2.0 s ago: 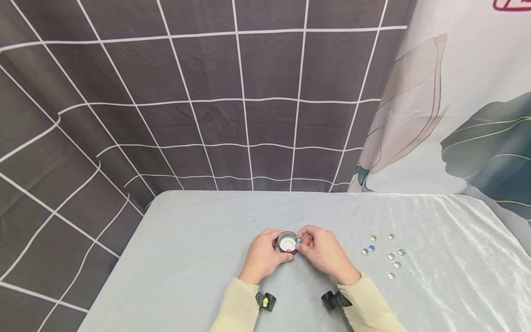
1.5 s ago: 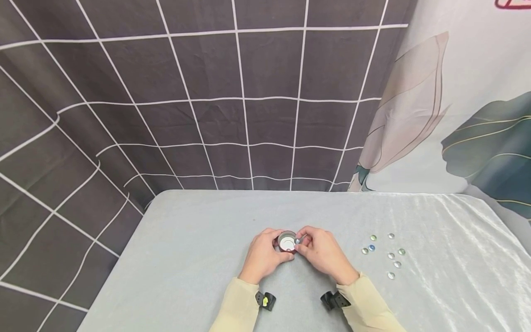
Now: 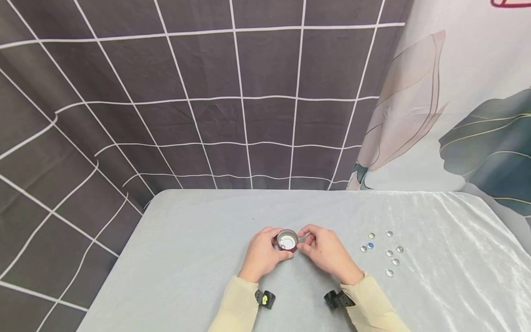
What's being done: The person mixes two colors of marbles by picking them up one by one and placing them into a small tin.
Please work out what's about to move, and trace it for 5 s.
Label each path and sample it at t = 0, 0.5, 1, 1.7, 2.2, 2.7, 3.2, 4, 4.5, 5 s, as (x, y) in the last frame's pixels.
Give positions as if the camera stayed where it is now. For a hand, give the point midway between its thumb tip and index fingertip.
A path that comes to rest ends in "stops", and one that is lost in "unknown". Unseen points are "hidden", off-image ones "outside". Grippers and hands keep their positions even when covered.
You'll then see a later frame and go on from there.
right hand: (302, 243) (308, 243) (314, 244) (324, 245) (330, 248) (339, 251) (349, 256) (366, 265) (376, 272) (387, 278)

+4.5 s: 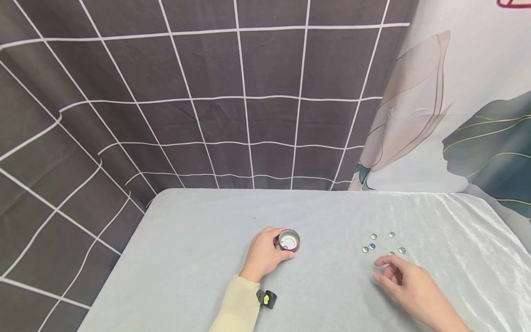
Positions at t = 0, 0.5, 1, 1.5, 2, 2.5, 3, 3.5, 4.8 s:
right hand: (378, 273) (388, 279) (396, 279) stops

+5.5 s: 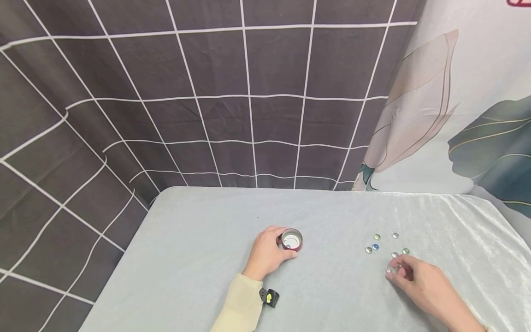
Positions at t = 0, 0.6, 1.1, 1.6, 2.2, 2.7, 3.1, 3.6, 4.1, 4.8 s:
clear glass marble: (389, 270) (383, 266) (375, 260) (372, 258) (366, 255) (361, 253) (354, 250) (349, 248) (343, 246) (329, 243)
right hand: (395, 275) (388, 270) (378, 263) (375, 261) (369, 259) (365, 258) (357, 254) (352, 253) (346, 250) (332, 247)

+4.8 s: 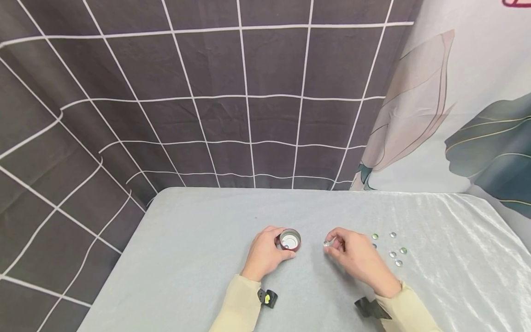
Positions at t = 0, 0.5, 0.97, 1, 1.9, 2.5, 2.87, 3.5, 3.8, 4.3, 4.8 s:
clear glass marble: (327, 243) (321, 243) (315, 243) (314, 243) (304, 241) (300, 240) (297, 242) (294, 242) (292, 243) hidden hidden
right hand: (331, 247) (324, 247) (319, 245) (319, 245) (308, 244) (303, 245) (300, 246) (298, 246) (297, 246) (298, 247) (303, 246)

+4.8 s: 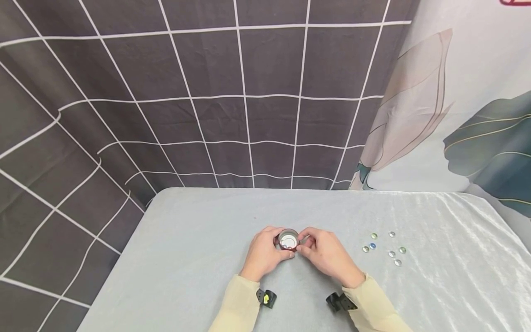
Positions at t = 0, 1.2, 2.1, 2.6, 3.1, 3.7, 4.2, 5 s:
right hand: (302, 246) (326, 246) (342, 250) (351, 252) (360, 253) (373, 258) (382, 261) (393, 263)

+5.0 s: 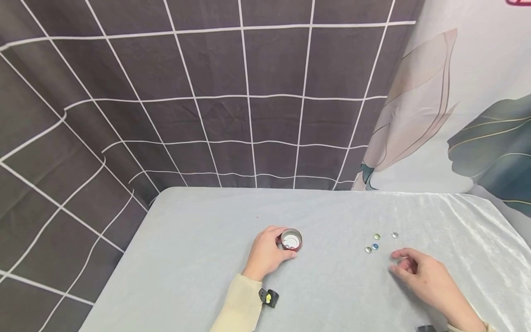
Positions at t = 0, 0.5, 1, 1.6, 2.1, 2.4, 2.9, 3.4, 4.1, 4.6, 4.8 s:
clear glass marble: (400, 263) (400, 263) (400, 263) (400, 263) (401, 263) (401, 263) (401, 263) (402, 262) (399, 258) (397, 255) (395, 254)

